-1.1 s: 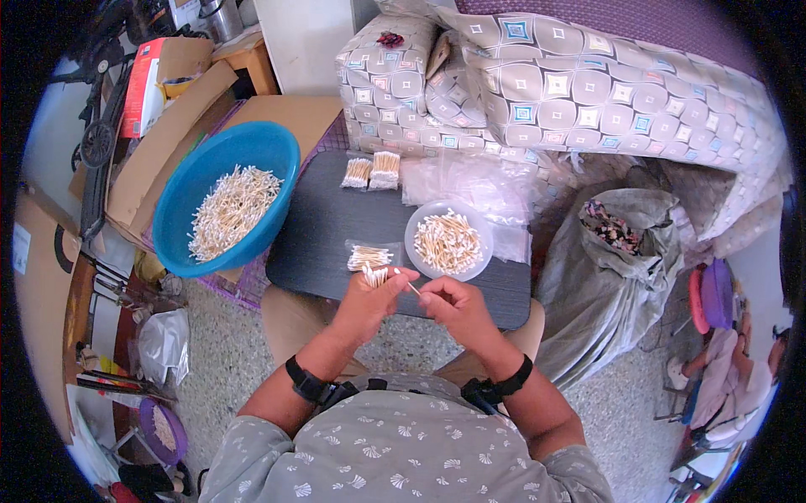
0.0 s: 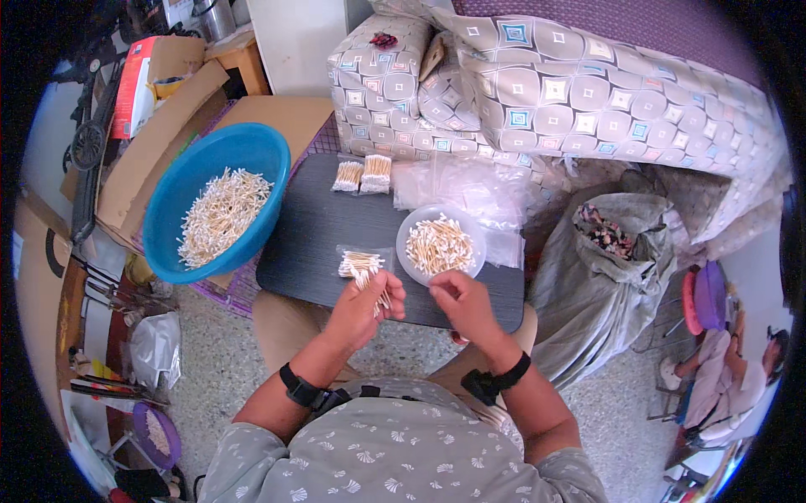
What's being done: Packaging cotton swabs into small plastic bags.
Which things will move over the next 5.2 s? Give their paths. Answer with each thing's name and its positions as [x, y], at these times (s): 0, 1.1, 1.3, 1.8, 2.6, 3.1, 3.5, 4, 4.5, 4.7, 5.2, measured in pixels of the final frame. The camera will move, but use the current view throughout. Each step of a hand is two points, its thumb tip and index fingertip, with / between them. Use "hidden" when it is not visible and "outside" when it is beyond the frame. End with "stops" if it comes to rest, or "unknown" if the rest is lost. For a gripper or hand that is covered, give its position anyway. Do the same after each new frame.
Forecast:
bunch of cotton swabs: [373, 288] [396, 296] [396, 297] [377, 280] [373, 290] [391, 304] [382, 296] [376, 290] [389, 299] [380, 294] [375, 286]
single wooden cotton swab: hidden [470, 269] [470, 266] [420, 293] [427, 300] [423, 305] [416, 307] [414, 305] [411, 314] [408, 308] hidden
left hand: [381, 271]/[398, 282] [414, 300]/[423, 306] [419, 303]/[428, 307] [407, 286]/[414, 278] [405, 295]/[410, 291] [419, 320]/[418, 318] [414, 306]/[416, 303] [406, 297]/[409, 297] [412, 300]/[420, 309] [402, 290]/[415, 307] [391, 280]/[410, 290]
right hand: [435, 290]/[436, 283] [470, 274]/[472, 266] [472, 271]/[473, 265] [433, 309]/[433, 301] [432, 309]/[436, 303] [423, 314]/[423, 311] [414, 322]/[420, 320] [416, 322]/[414, 319] [411, 321]/[419, 309] [413, 320]/[417, 309] [436, 261]/[437, 249]

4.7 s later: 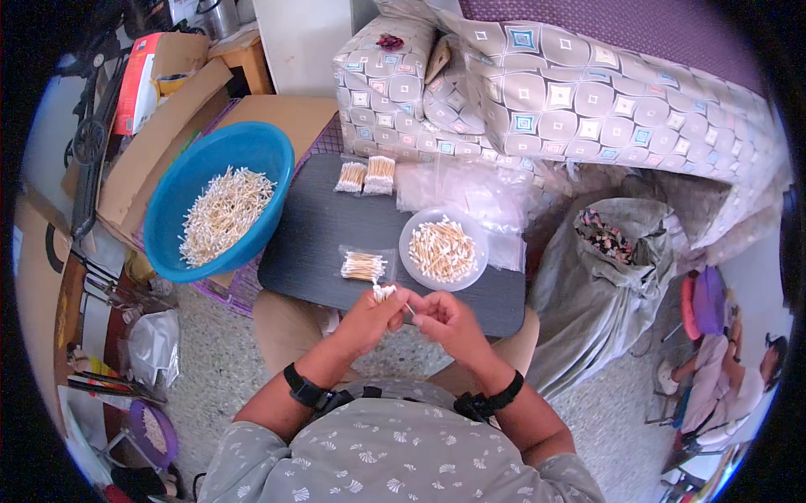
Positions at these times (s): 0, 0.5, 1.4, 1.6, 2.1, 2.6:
single wooden cotton swab: hidden hidden [426, 286] [424, 294] [424, 306] [439, 312]
left hand: [404, 292]/[417, 308] [393, 281]/[412, 292] [406, 289]/[409, 285] [404, 291]/[407, 287] [410, 305]/[411, 299] [419, 320]/[416, 318]
right hand: [415, 322]/[419, 310] [438, 263]/[439, 251] [449, 283]/[447, 282] [438, 299]/[436, 298] [435, 311]/[436, 309] [432, 317]/[430, 310]

